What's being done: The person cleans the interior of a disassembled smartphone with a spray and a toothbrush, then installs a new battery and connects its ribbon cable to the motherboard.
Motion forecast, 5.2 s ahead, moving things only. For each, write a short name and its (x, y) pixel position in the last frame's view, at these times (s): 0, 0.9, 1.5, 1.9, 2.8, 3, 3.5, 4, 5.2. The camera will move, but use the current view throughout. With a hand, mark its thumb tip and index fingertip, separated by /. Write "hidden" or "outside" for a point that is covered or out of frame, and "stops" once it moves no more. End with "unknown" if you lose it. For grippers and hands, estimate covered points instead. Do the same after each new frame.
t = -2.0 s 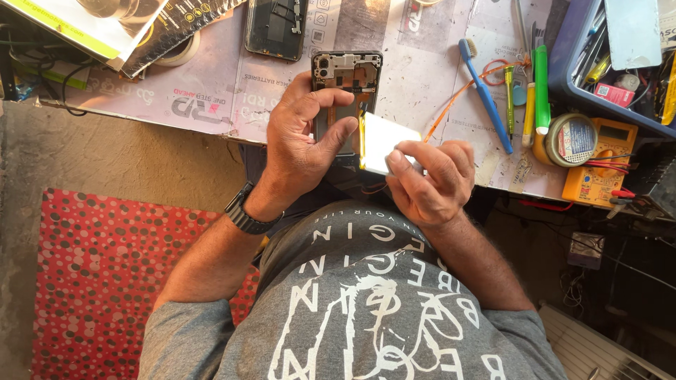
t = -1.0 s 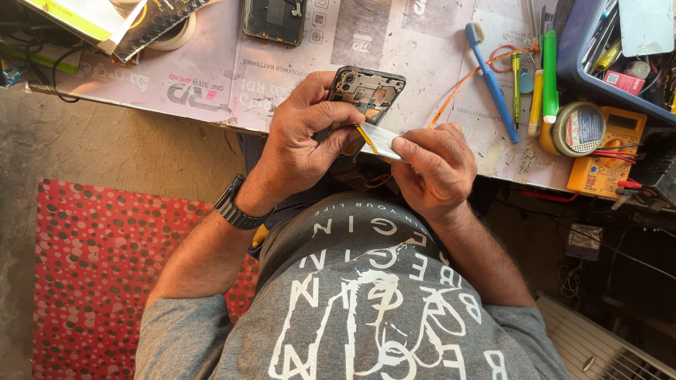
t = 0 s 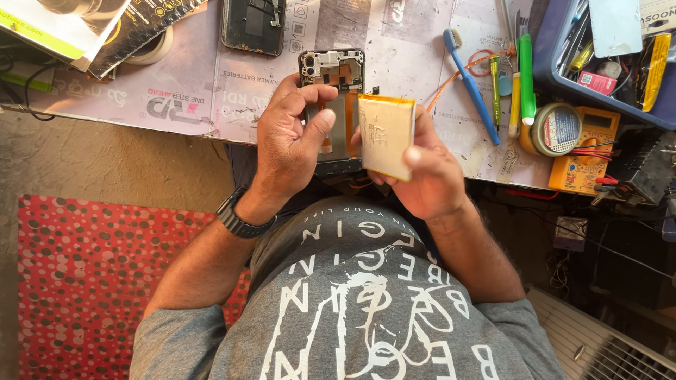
opened smartphone chassis: (335, 111) (341, 110) (339, 113) (340, 114) (336, 123) (333, 121) (334, 115) (335, 118) (360, 144)
silver phone battery with yellow edges: (387, 136) (355, 128) (351, 126) (351, 126) (346, 132) (341, 132) (340, 127) (342, 131) (357, 160)
left hand: (330, 118)/(331, 95) (319, 116)/(319, 78) (325, 138)/(345, 75) (334, 140)/(349, 76) (321, 127)/(343, 75) (326, 126)/(347, 81) (317, 112)/(352, 85) (331, 123)/(359, 86) (360, 157)/(370, 123)
right hand: (406, 155)/(382, 114) (344, 154)/(369, 102) (345, 159)/(364, 108) (341, 157)/(364, 105) (388, 148)/(378, 126) (377, 151)/(368, 128) (373, 151)/(367, 130) (373, 152)/(369, 137) (381, 137)/(381, 118)

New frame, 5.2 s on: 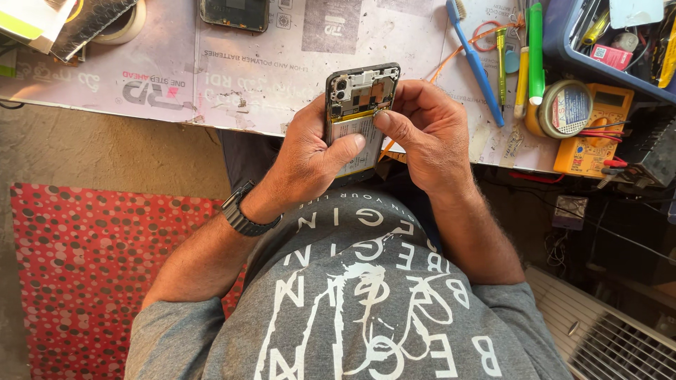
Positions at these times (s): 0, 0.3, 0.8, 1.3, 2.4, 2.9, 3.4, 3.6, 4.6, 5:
opened smartphone chassis: (357, 125) (357, 129) (353, 134) (352, 163) (356, 145) (357, 141) stops
silver phone battery with yellow edges: (354, 142) (358, 149) (353, 155) (349, 180) (352, 161) (354, 157) stops
left hand: (356, 140)/(368, 101) (358, 128)/(363, 106) (358, 125)/(359, 113) (358, 156)/(348, 121) (355, 135)/(354, 91) (362, 132)/(353, 90) (360, 131)/(358, 85) stops
right hand: (381, 117)/(381, 94) (378, 123)/(381, 99) (373, 129)/(377, 107) (370, 155)/(372, 142) (372, 142)/(373, 128) (375, 140)/(374, 126) (375, 140)/(377, 129) (374, 140)/(377, 128) (379, 145)/(379, 133) (375, 141)/(378, 136)

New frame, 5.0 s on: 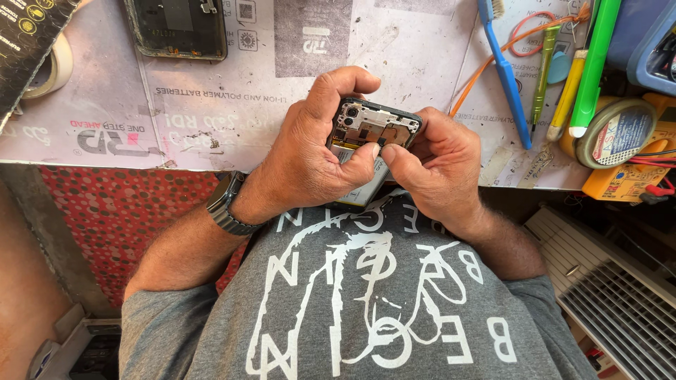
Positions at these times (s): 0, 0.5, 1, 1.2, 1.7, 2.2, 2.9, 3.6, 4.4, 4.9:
opened smartphone chassis: (367, 152) (365, 155) (364, 156) (365, 156) (367, 154) (368, 152) (380, 141) (375, 128) (372, 129) (377, 143)
silver phone battery with yellow edges: (360, 174) (358, 177) (357, 177) (358, 177) (359, 176) (361, 174) (369, 161) (360, 153) (357, 154) (360, 167)
left hand: (369, 148)/(368, 83) (370, 148)/(369, 97) (371, 146)/(368, 103) (371, 146)/(368, 103) (362, 147)/(365, 101) (371, 147)/(369, 97) (375, 143)/(375, 102) (388, 147)/(379, 142) (379, 140)/(378, 142) (394, 154)/(390, 159)
right hand: (389, 149)/(393, 141) (386, 149)/(392, 142) (383, 150)/(390, 143) (386, 150)/(389, 140) (387, 148)/(392, 141) (396, 157)/(390, 138) (409, 144)/(406, 120) (400, 148)/(407, 123) (392, 148)/(402, 133) (399, 146)/(412, 137)

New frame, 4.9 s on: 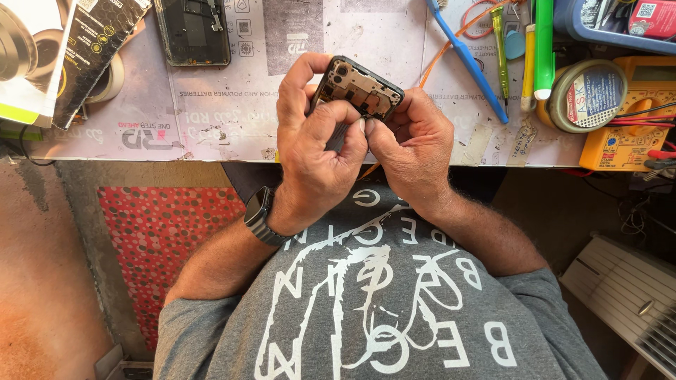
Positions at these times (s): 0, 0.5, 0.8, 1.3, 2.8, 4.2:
opened smartphone chassis: (346, 115) (345, 117) (347, 123) (344, 130) stops
silver phone battery with yellow edges: (336, 137) (335, 138) (336, 142) (336, 147) (345, 150) (347, 150)
left hand: (360, 121)/(354, 120) (360, 120)/(350, 118) (358, 128)/(329, 107) (354, 126)/(328, 109) (349, 116)/(315, 60) (348, 116)/(318, 74)
right hand: (370, 121)/(378, 111) (370, 122)/(376, 113) (371, 127)/(377, 118) (369, 126)/(371, 115) (368, 121)/(366, 104) (366, 116)/(366, 95)

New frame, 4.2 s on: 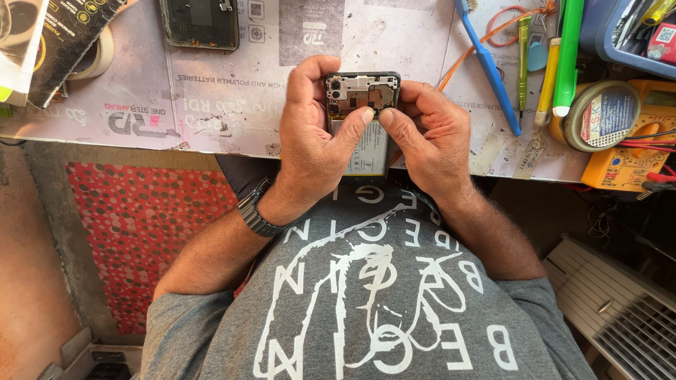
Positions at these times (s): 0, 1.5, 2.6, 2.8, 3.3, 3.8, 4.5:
left hand: (365, 111)/(338, 63) (367, 120)/(347, 69) stops

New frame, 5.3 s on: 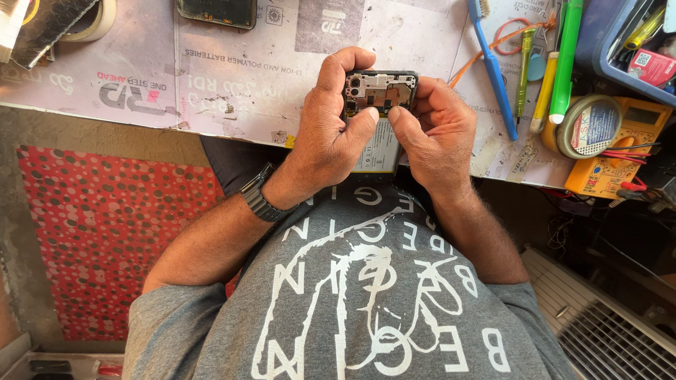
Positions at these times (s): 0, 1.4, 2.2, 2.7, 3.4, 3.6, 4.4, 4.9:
left hand: (366, 113)/(367, 57) (382, 112)/(369, 59) (374, 114)/(369, 59) (380, 115)/(370, 60) (379, 112)/(368, 62) (386, 116)/(380, 65) (385, 120)/(377, 73) (382, 115)/(374, 83)
right hand: (394, 110)/(397, 88) (398, 114)/(396, 86) (397, 110)/(399, 91) (398, 112)/(399, 90) (403, 112)/(408, 85) (407, 113)/(414, 76) (403, 118)/(412, 79) (397, 122)/(410, 85)

